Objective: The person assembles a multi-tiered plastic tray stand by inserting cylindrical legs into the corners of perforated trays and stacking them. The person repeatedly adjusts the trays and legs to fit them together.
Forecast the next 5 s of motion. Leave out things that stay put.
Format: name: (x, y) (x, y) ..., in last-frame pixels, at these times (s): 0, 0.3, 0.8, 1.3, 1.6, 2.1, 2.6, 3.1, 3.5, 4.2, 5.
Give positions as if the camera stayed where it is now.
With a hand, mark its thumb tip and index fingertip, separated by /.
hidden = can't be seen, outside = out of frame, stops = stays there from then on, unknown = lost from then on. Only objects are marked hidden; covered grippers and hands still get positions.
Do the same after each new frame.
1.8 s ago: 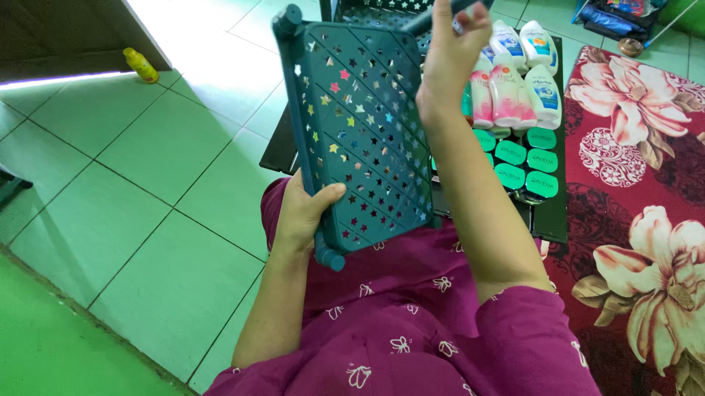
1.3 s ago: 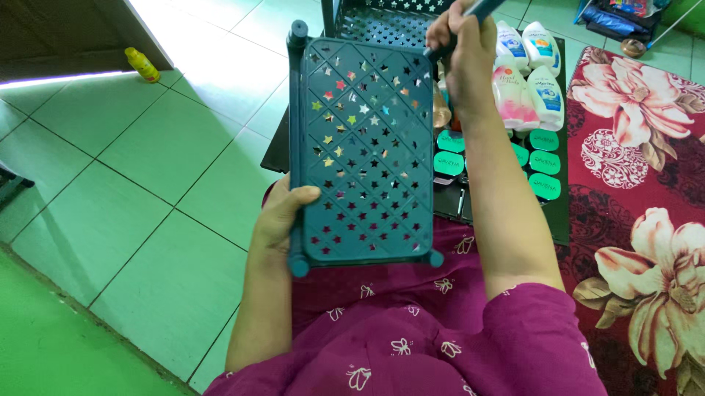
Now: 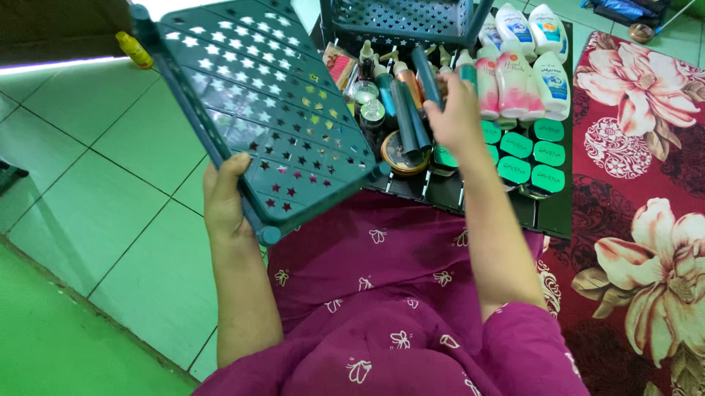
teal perforated plastic tray: (264, 110) (261, 114) (232, 95) (366, 88) (371, 88) (368, 75) (363, 72) (374, 77) (458, 69) (499, 81) (487, 80)
teal cylindrical plastic leg: (427, 79) (420, 101) (426, 117) hidden hidden hidden hidden hidden hidden hidden hidden
left hand: (241, 156)/(248, 143) (238, 159)/(244, 144) (263, 147)/(234, 118) (335, 149)/(333, 148) (340, 136)/(340, 134) (336, 126)/(337, 111) (330, 118)/(334, 110) (343, 127)/(324, 93) (382, 125)/(347, 76) (435, 137)/(414, 92) (427, 144)/(387, 86)
right hand: (429, 101)/(440, 77) (421, 120)/(428, 104) (440, 82)/(449, 77) (492, 94)/(484, 66) (461, 110)/(453, 92) (450, 94)/(443, 86) (443, 101)/(448, 98) (457, 108)/(459, 102) (563, 122)/(562, 114) (588, 117)/(580, 111) (573, 119)/(566, 117)

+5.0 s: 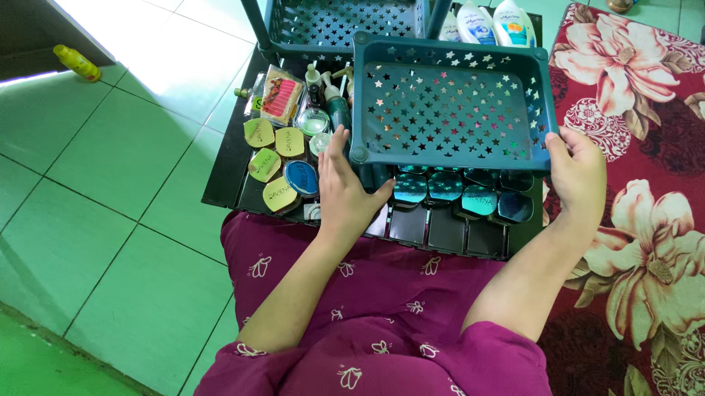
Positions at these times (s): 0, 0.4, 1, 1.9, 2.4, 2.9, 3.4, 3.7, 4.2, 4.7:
teal perforated plastic tray: (452, 107) (443, 111) (430, 110) stops
teal cylindrical plastic leg: hidden hidden hidden outside outside outside (352, 51) (290, 110) (311, 144) (304, 144)
left hand: (391, 182)/(337, 129) (378, 179)/(349, 137) (378, 97)/(324, 24) (383, 2)/outside (373, 21)/outside (368, 26)/outside (353, 59)/(344, 22) (296, 113)/(278, 89) (325, 142)/(299, 126) (312, 101)/(268, 65)
right hand: (550, 136)/(543, 133) (537, 142)/(533, 128) (502, 30)/outside outside outside outside (350, 26)/(352, 38) (335, 27)/(341, 13) (348, 31)/(350, 10) (359, 32)/(361, 18)

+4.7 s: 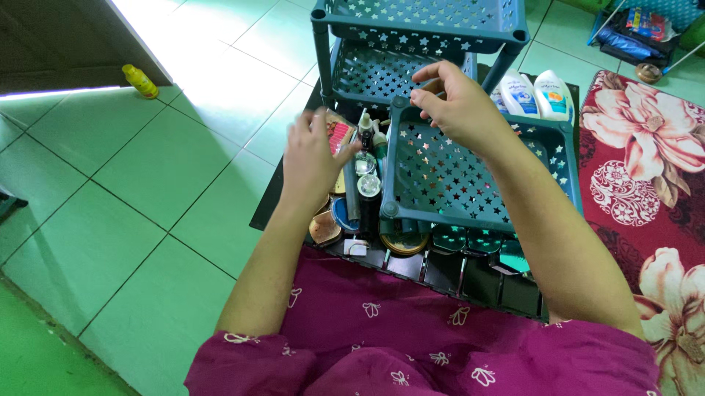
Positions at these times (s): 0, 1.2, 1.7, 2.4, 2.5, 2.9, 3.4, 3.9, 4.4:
left hand: (359, 147)/(323, 111) (328, 37)/(320, 26) (331, 36)/(323, 31) (328, 35)/(319, 27) (327, 34)/(319, 28) (326, 33)/(320, 30) stops
right hand: (413, 94)/(415, 81) (377, 46)/(367, 32) (374, 37)/(370, 28) (484, 69)/(521, 49) (476, 76)/(509, 59) (471, 59)/(476, 73) (471, 62)/(478, 67) (469, 67)/(478, 69) (471, 66)/(474, 78)

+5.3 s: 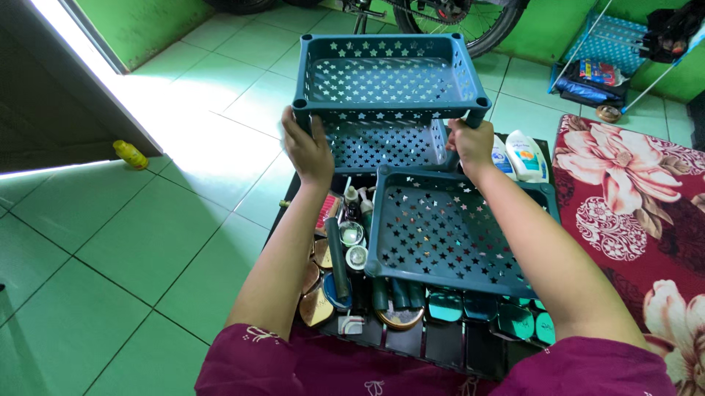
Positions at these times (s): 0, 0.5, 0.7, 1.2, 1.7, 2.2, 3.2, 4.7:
teal two-tier tray stand: (389, 102) (394, 98) (389, 97) (380, 96) (379, 92) (384, 93) (378, 95) (379, 100)
left hand: (315, 116)/(294, 106) (355, 111)/(296, 97) (350, 109)/(293, 99) (385, 92)/(377, 87) (381, 86)/(380, 83) (379, 86)/(378, 84) (382, 91)/(383, 87) (398, 105)/(390, 90)
right hand: (451, 118)/(451, 126) (456, 115)/(455, 123) (451, 115)/(449, 126) (448, 104)/(451, 111) (444, 99)/(445, 106) (440, 111)/(450, 108) (440, 112)/(460, 111) (437, 128)/(448, 130)

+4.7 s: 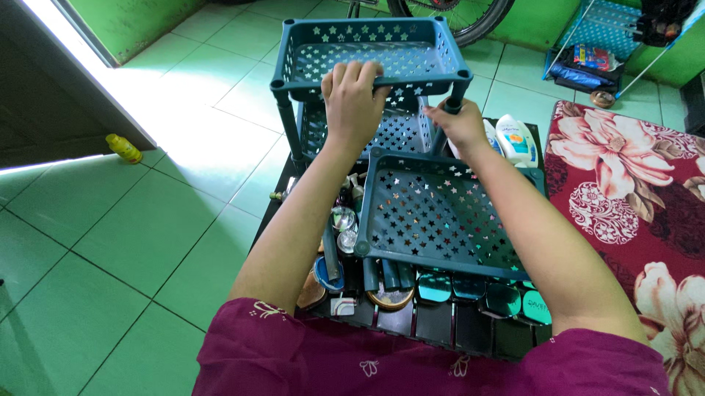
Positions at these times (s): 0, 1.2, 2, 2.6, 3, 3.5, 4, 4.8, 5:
teal two-tier tray stand: (369, 84) (374, 89) (376, 92) (354, 73) (341, 73) (337, 77) (353, 77) (349, 81) (344, 65)
left hand: (387, 88)/(380, 73) (296, 94)/(291, 90) (291, 73)/(302, 70) (284, 93)/(273, 71) (273, 97)/(266, 90) (280, 102)/(270, 96) (317, 122)/(309, 108) (314, 120)/(309, 104) (324, 108)/(317, 89)
right hand: (428, 112)/(439, 114) (383, 81)/(377, 78) (392, 85)/(378, 78) (409, 54)/(402, 53) (412, 53)/(404, 29) (388, 73)/(401, 38) (410, 62)/(413, 20) (429, 60)/(433, 64) (405, 86)/(419, 73)

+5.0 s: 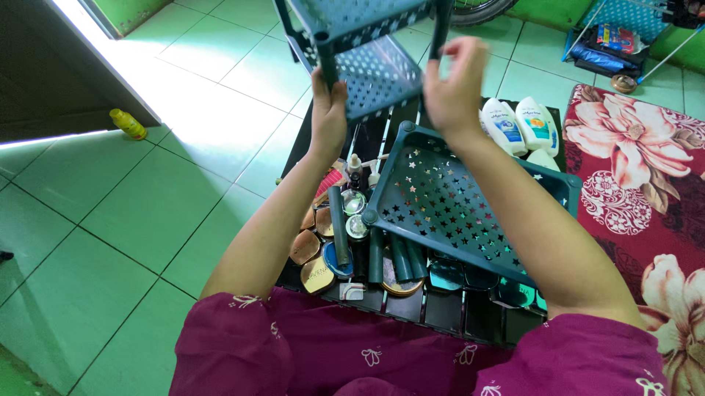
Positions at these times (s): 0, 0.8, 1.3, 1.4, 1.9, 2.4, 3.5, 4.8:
teal two-tier tray stand: (363, 38) (360, 41) (390, 48) (391, 55) (385, 67) (386, 69) (381, 66) (382, 73)
left hand: (341, 84)/(334, 64) (420, 97)/(412, 57) (300, 80)/(271, 62) (312, 85)/(287, 66) (312, 88)/(301, 86) (392, 80)/(380, 64) (378, 65)/(376, 57) (300, 84)/(286, 74)
right hand: (428, 63)/(444, 49) (419, 58)/(434, 38) (459, 72)/(472, 54) (467, 76)/(478, 54) (459, 84)/(468, 77) (452, 75)/(454, 89) (471, 86)/(500, 38) (381, 76)/(380, 71)

